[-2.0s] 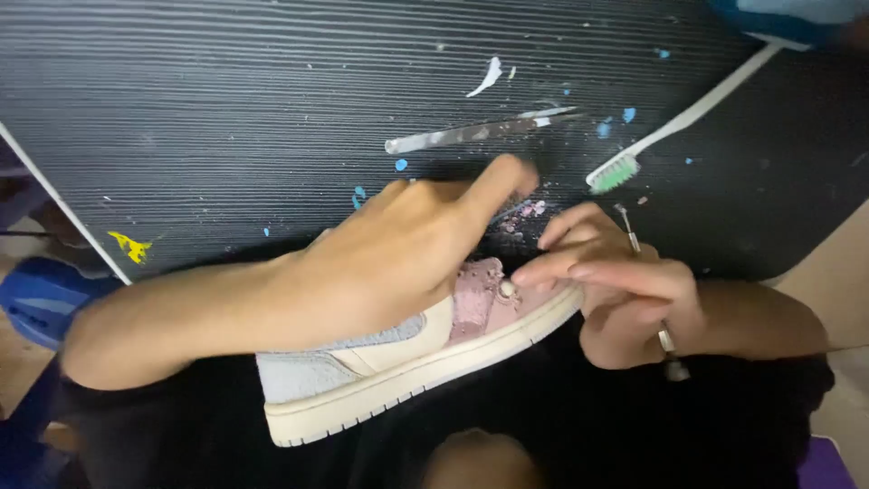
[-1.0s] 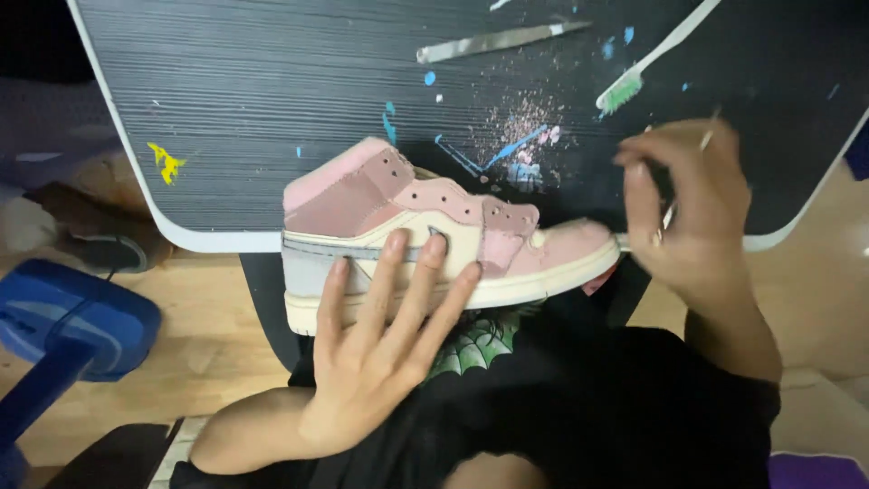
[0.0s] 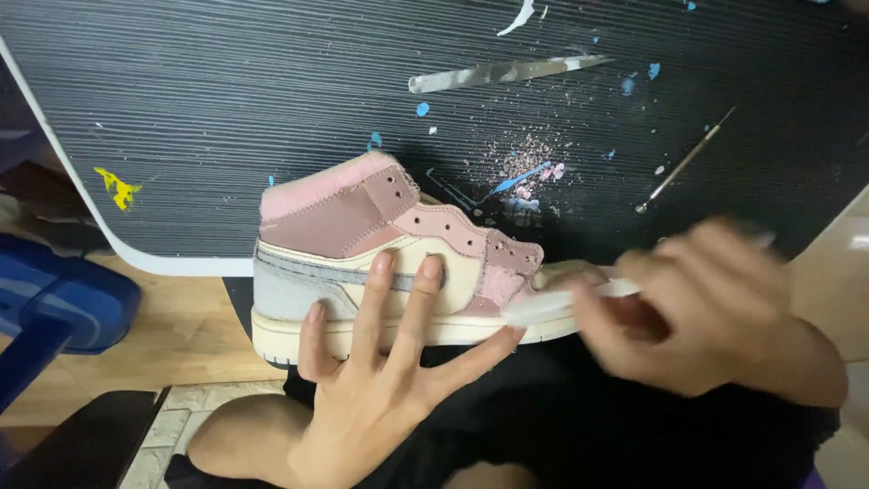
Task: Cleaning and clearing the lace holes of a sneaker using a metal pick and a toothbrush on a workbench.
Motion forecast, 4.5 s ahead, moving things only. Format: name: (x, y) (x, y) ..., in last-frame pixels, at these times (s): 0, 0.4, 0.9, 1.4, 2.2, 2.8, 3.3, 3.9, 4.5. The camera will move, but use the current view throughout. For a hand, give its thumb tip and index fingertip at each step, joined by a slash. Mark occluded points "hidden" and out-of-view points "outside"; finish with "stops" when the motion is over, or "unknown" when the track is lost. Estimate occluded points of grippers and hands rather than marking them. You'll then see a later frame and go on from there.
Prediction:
white toothbrush with green bristles: (622, 287) (581, 254) (615, 240) (622, 229) (590, 227) (573, 282) (714, 115) (679, 112) (679, 112)
thin metal pick: (686, 160) (686, 160) (686, 160) (686, 160) (686, 160) (686, 160) (686, 160) (686, 160) (621, 267)
left hand: (495, 345)/(519, 326) (499, 337)/(522, 319) (515, 338)/(526, 317) (509, 338)/(529, 317) (499, 343)/(525, 322) (500, 343)/(531, 327) (517, 344)/(538, 332) (512, 342)/(536, 328) (517, 348)/(532, 324)
right hand: (595, 294)/(571, 291) (604, 290)/(592, 250) (627, 232)/(606, 214) (626, 220)/(627, 209) (589, 229)/(586, 225) (587, 280)/(567, 256) (733, 133)/(740, 94) (764, 173)/(742, 187) (570, 278)/(583, 267)

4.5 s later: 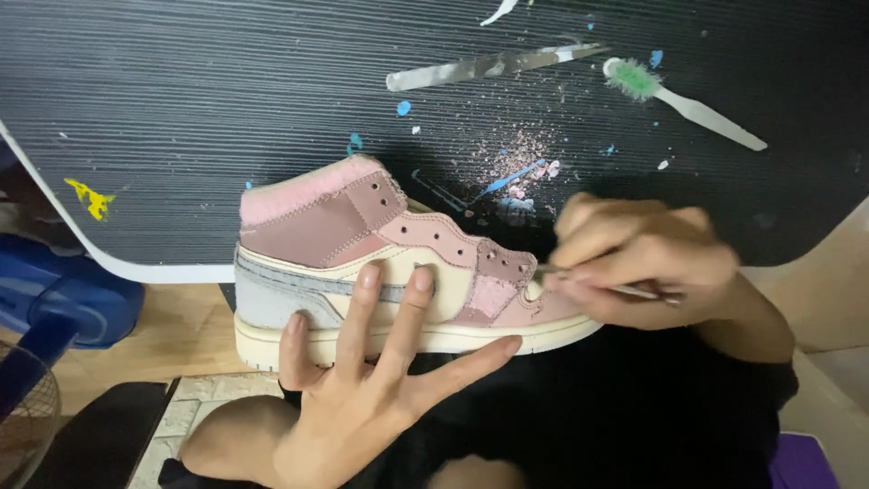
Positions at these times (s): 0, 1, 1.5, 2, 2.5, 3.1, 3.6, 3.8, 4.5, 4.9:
thin metal pick: (611, 285) (586, 277) (568, 259) (571, 252) (582, 255) (582, 255) (577, 262) (564, 267) (576, 263) (564, 253)
right hand: (558, 292)/(571, 283) (541, 294)/(561, 294) (533, 276)/(560, 276) (536, 274)/(554, 274) (545, 275)/(567, 278) (544, 305)/(518, 279) (530, 290)/(533, 285) (525, 298)/(522, 291) (524, 285)/(528, 282) (526, 277)/(515, 270)

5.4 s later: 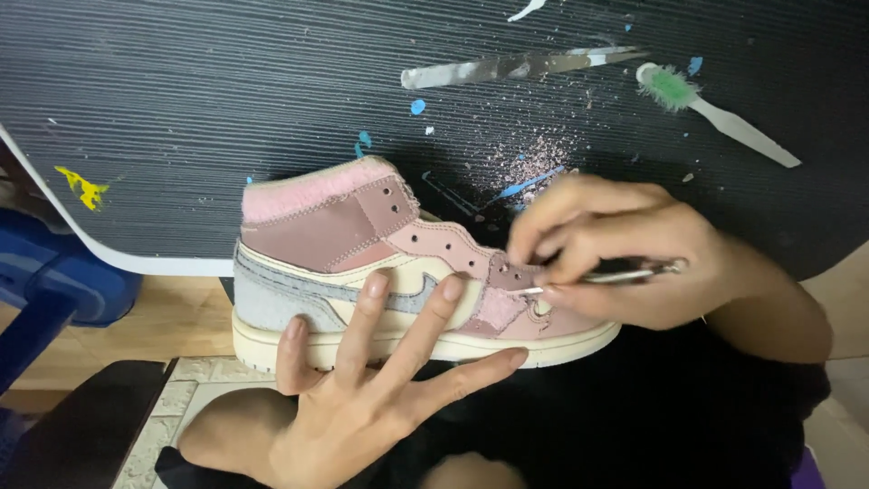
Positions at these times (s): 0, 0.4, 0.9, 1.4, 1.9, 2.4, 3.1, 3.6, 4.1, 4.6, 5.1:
thin metal pick: (602, 278) (601, 275) (606, 280) (619, 285) (622, 288) (637, 297) (633, 297) (591, 303) (580, 298) (591, 302) (597, 294)
left hand: (520, 368)/(524, 356) (519, 370)/(527, 357) (517, 366)/(523, 353) (520, 371)/(526, 352) (510, 367)/(526, 349) (514, 367)/(524, 353) (511, 367)/(526, 351) (513, 367)/(520, 353) (503, 372)/(518, 350) stops
right hand: (543, 293)/(554, 296) (544, 291)/(547, 288) (546, 291)/(555, 294) (557, 296)/(578, 300) (564, 296)/(589, 302) (576, 302)/(599, 308) (566, 308)/(581, 309) (534, 324)/(527, 311) (530, 311)/(524, 303) (538, 311)/(551, 315) (546, 316)/(544, 308)

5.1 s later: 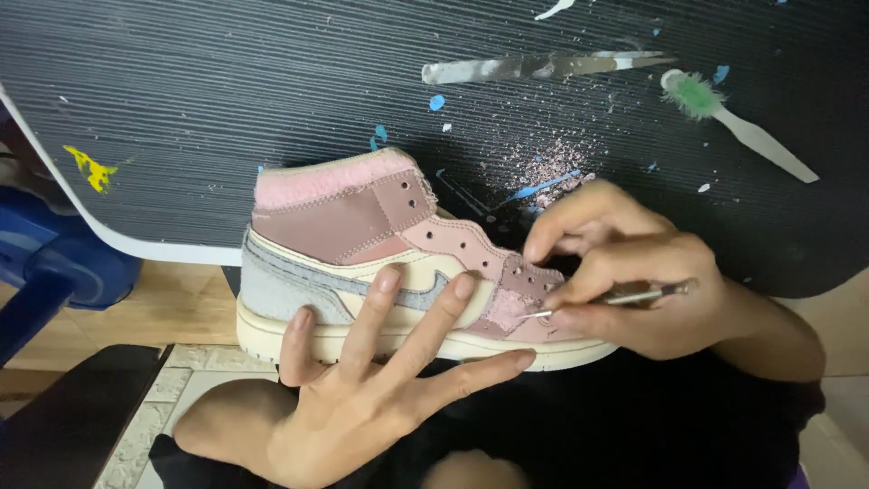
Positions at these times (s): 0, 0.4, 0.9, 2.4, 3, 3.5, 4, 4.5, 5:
thin metal pick: (614, 300) (606, 304) (639, 303) (651, 318) (649, 306) (650, 315) (650, 313) stops
right hand: (561, 321)/(558, 312) (544, 329)/(543, 303) (539, 337)/(534, 306) (527, 341)/(533, 314) (555, 344)/(546, 321) (542, 354)/(542, 320) (535, 351)/(542, 322) (539, 353)/(543, 323) (528, 353)/(532, 323)

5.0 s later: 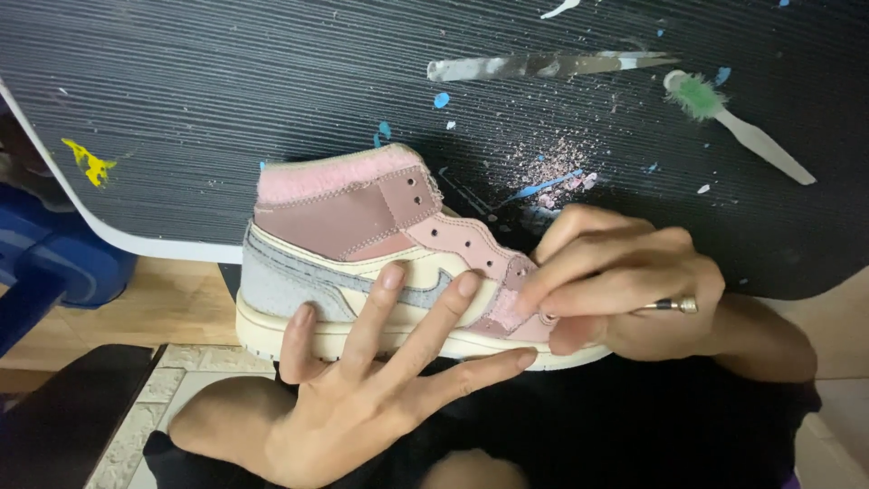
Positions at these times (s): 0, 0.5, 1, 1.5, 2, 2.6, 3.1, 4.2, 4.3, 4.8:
thin metal pick: (648, 307) (646, 312) (649, 314) (652, 314) (656, 316) (652, 311) (659, 307) (664, 308) (665, 305) (651, 297)
right hand: (532, 350)/(536, 321) (534, 344)/(533, 312) (532, 345)/(537, 314) (540, 349)/(544, 315) (551, 347)/(551, 313) (538, 342)/(544, 311) (558, 340)/(548, 309) (556, 342)/(559, 314) (553, 346)/(561, 316) (558, 350)/(548, 319)

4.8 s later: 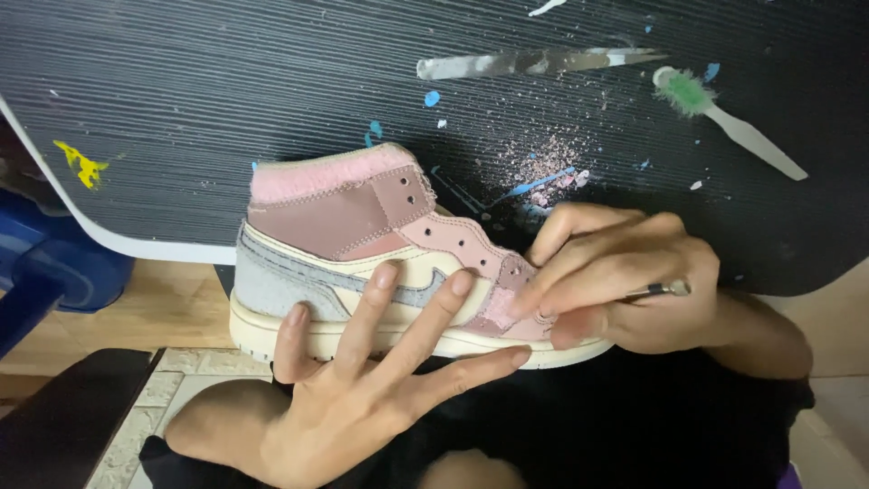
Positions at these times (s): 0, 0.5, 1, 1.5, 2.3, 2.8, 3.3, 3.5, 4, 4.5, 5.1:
thin metal pick: (638, 292) (629, 295) (630, 300) (623, 303) (617, 304) (614, 307) (612, 303) (609, 300) (606, 297) stops
right hand: (548, 346)/(538, 315) (536, 342)/(538, 315) (535, 349)/(532, 320) (530, 357)/(523, 329) (522, 356)/(515, 333) (517, 356)/(514, 331) (523, 355)/(511, 329) (520, 357)/(504, 328) (520, 355)/(498, 328) (519, 361)/(509, 334) (509, 361)/(499, 333)

